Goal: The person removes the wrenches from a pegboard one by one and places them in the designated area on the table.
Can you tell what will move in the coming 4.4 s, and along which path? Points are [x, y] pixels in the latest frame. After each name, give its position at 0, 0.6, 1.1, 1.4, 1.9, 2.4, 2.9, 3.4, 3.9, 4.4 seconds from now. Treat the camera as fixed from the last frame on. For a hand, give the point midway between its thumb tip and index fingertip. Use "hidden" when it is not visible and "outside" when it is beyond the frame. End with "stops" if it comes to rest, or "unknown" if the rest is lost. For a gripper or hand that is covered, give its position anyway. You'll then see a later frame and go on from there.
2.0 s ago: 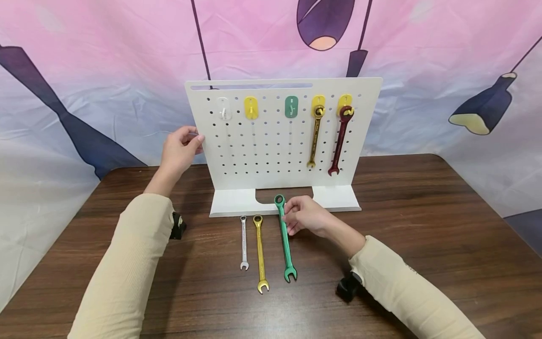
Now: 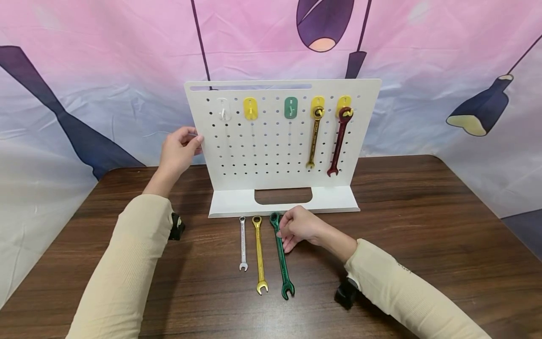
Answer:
right hand: [273, 234] [272, 235] [273, 234] [272, 233] [273, 230] [278, 223] [287, 204] [298, 182] [307, 161] [315, 144]

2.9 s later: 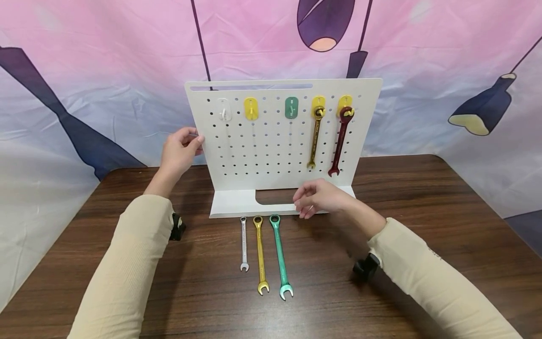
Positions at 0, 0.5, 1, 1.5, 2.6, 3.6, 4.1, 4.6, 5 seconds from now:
gold wrench: [315, 138] [315, 138] [315, 138] [315, 138] [315, 138] [316, 143] [318, 147] [321, 151] [322, 152]
right hand: [288, 205] [299, 183] [308, 161] [316, 144] [314, 134] [313, 136] [315, 140] stops

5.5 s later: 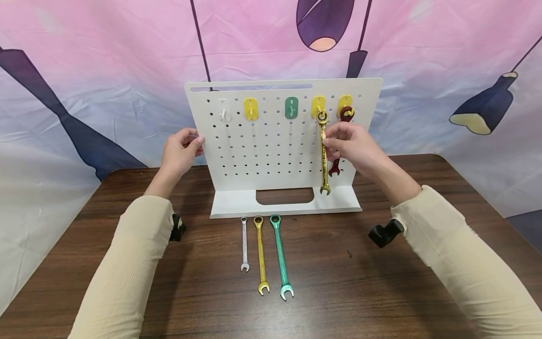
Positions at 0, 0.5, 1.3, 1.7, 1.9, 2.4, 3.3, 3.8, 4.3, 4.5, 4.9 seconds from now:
gold wrench: [324, 153] [325, 153] [326, 153] [327, 151] [327, 150] [328, 150] [326, 166] [321, 186] [315, 208] [312, 214] [306, 229]
right hand: [317, 141] [317, 141] [319, 136] [320, 134] [320, 133] [320, 131] [319, 150] [314, 171] [306, 190] [304, 197] [298, 211]

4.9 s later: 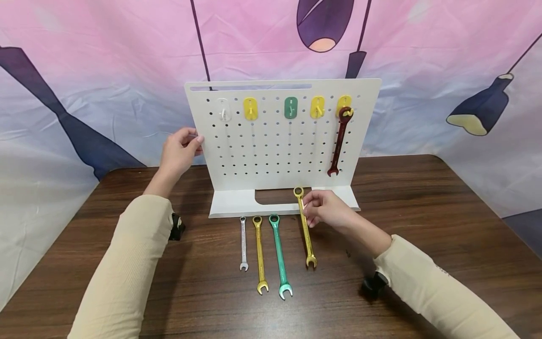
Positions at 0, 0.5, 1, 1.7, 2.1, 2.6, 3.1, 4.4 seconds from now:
gold wrench: [305, 228] [300, 237] [299, 243] [298, 247] stops
right hand: [296, 210] [290, 221] [288, 226] [287, 231] [290, 234] [289, 234] [291, 232] [300, 214]

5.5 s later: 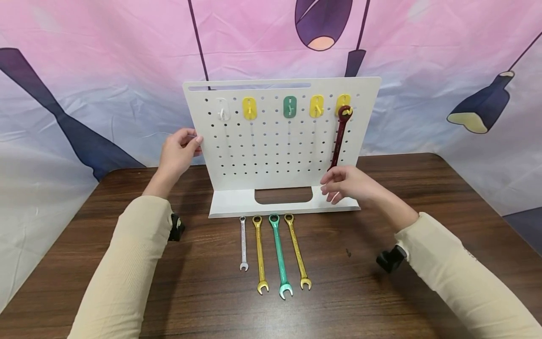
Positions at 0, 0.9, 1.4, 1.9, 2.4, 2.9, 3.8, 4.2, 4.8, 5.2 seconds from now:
dark red wrench: [339, 140] [339, 140] [339, 140] [339, 140] [339, 140] [339, 140] [342, 146] [344, 149] [348, 153] [350, 156]
right hand: [316, 188] [331, 163] [339, 151] [341, 140] [340, 132] [336, 133] [337, 134] [337, 136] [342, 137] [343, 134]

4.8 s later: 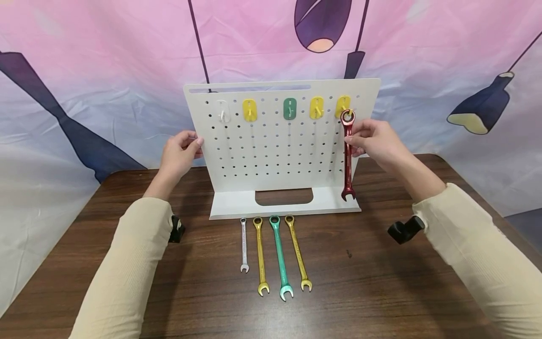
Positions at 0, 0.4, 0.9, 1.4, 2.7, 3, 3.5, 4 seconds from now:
dark red wrench: [348, 154] [350, 157] [351, 155] [352, 156] [328, 226] [323, 236] [319, 253] [320, 255]
right hand: [342, 138] [343, 136] [344, 130] [345, 132] [317, 199] [309, 212] [304, 229] [304, 233]

